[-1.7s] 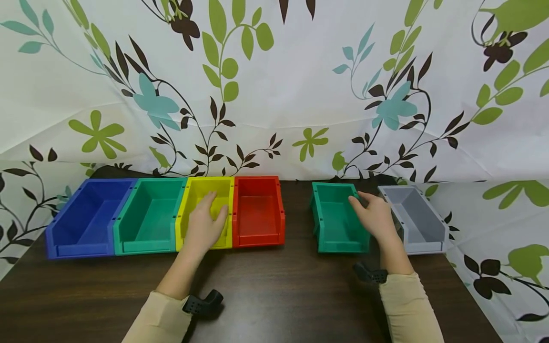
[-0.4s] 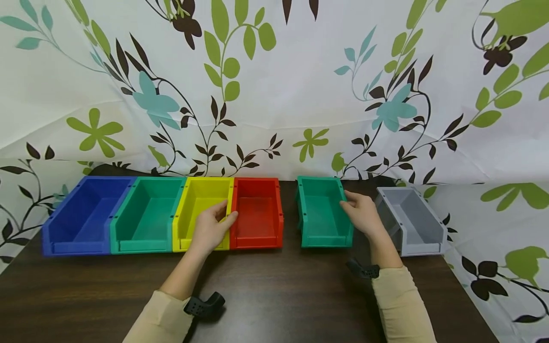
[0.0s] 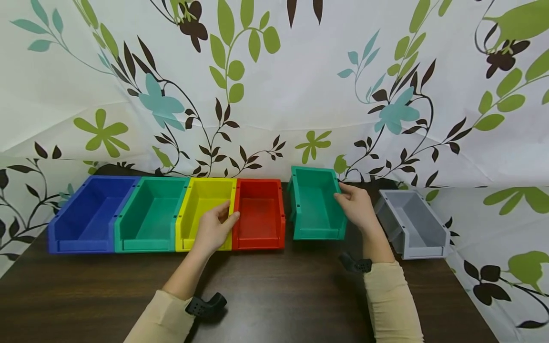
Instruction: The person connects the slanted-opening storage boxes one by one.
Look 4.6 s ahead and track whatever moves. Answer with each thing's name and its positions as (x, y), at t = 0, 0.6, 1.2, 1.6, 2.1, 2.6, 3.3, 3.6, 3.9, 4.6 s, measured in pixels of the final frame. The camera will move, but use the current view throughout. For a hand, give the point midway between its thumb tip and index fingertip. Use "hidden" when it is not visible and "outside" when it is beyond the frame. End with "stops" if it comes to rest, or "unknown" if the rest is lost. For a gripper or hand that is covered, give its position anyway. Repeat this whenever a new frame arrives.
right hand: (336, 188) (332, 189) (330, 188) (327, 186) (307, 191) (289, 200) (287, 201) (285, 203) (285, 204) (282, 209)

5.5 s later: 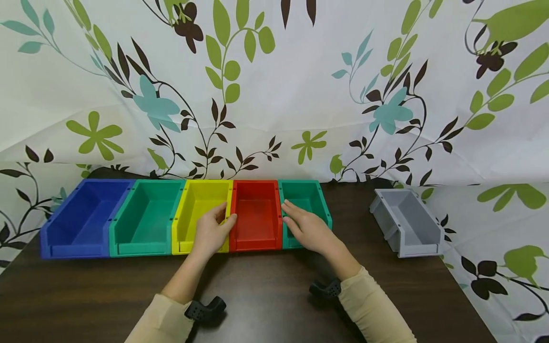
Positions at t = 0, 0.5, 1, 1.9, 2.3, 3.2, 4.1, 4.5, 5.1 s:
green storage box: (305, 214) (297, 216) (291, 218) stops
gray storage box: (409, 223) (409, 223) (409, 223) (408, 223) (399, 221) (360, 214) (347, 208) stops
connected row of blue, green, yellow and red boxes: (167, 217) (160, 217) (152, 216) stops
left hand: (226, 209) (217, 207) (211, 207) (252, 210) (265, 213) (266, 214) unknown
right hand: (280, 214) (309, 201) (359, 195) (428, 205) (424, 211) (382, 206) (369, 199) (367, 198) (365, 198)

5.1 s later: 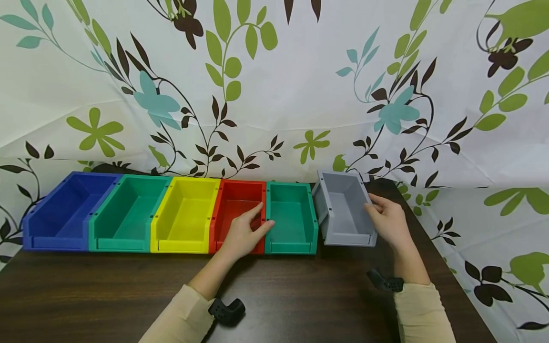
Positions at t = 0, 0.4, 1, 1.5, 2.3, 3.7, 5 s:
right hand: (368, 200) (367, 200) (366, 196) (350, 196) (324, 206) (319, 214) unknown

